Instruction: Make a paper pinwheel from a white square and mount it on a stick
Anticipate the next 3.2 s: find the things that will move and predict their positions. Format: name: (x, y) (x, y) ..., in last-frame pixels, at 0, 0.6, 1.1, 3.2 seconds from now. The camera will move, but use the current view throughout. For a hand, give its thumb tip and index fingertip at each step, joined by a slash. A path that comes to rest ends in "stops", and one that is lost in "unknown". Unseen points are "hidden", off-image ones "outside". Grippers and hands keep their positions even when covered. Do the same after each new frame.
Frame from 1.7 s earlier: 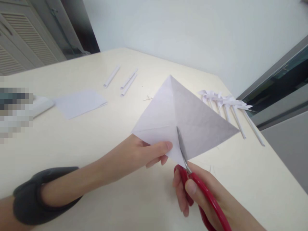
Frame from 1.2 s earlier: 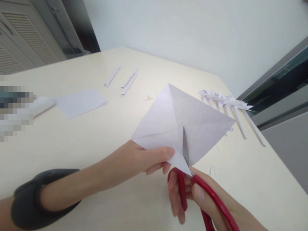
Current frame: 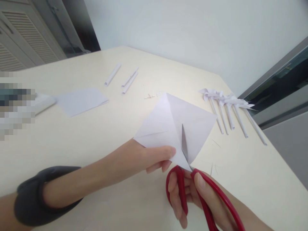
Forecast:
creased white paper square: (174, 129) (177, 130) (177, 134) (182, 134)
left hand: (172, 151)/(156, 170) (175, 153)/(156, 171) (176, 157)/(157, 174) (174, 138)/(155, 153)
right hand: (191, 171)/(175, 202) (191, 171)/(174, 197) (187, 174)/(167, 194) (193, 165)/(178, 195)

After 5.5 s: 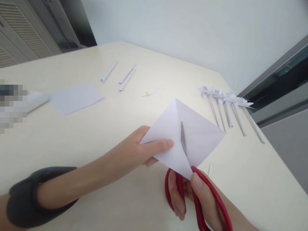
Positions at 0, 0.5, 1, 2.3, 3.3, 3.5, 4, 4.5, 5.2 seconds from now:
creased white paper square: (180, 137) (172, 153) (163, 170) (160, 102) (172, 115) stops
red-handled scissors: (190, 169) (183, 169) (207, 142) (190, 165) (186, 170) (185, 171) (185, 171) (185, 171) hidden
right hand: (189, 171)/(183, 209) (187, 176)/(181, 214) (185, 166)/(192, 161) (196, 176)/(174, 194) unknown

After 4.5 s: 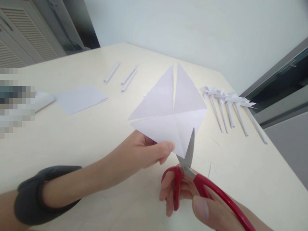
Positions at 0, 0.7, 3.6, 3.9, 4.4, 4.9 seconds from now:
creased white paper square: (173, 113) (174, 113) (180, 121) (181, 126) stops
red-handled scissors: (186, 169) hidden hidden (191, 171) stops
left hand: (173, 145)/(158, 161) (173, 146)/(161, 163) (177, 158)/(167, 174) (180, 160)/(174, 178) (179, 161)/(173, 178) (180, 165)/(175, 175)

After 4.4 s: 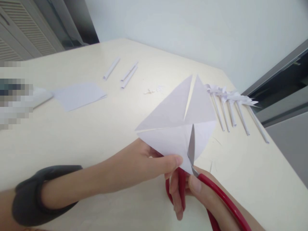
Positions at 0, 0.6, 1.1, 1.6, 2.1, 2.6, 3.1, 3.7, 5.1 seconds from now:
creased white paper square: (183, 125) (181, 125) (182, 127) (181, 129) (185, 133) (187, 136) (187, 137) (187, 139) (158, 98)
red-handled scissors: (193, 171) (194, 172) (194, 171) (194, 172) (194, 172) (193, 171) (194, 172) (194, 171) (199, 158)
left hand: (180, 161)/(174, 179) (181, 164)/(177, 175) (174, 146)/(151, 163) (175, 148)/(148, 165) (177, 152)/(154, 169) (182, 156)/(161, 178) (181, 157)/(168, 188) (186, 162)/(184, 202) (150, 118)/(126, 129)
right hand: (186, 171)/(172, 193) (181, 186)/(173, 190) (182, 174)/(182, 201) unknown

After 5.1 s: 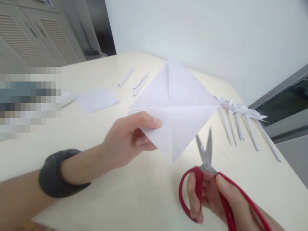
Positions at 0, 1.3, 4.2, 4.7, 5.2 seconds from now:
creased white paper square: (171, 108) (191, 159) (184, 125) stops
red-handled scissors: (207, 169) (251, 164) (195, 183) hidden hidden
left hand: (163, 126)/(141, 135) (191, 167)/(207, 157) (185, 154)/(168, 173) (184, 154)/(167, 171) (187, 157)/(175, 169)
right hand: (222, 165)/(201, 195) (218, 176)/(226, 196) (190, 224)/(173, 207) unknown

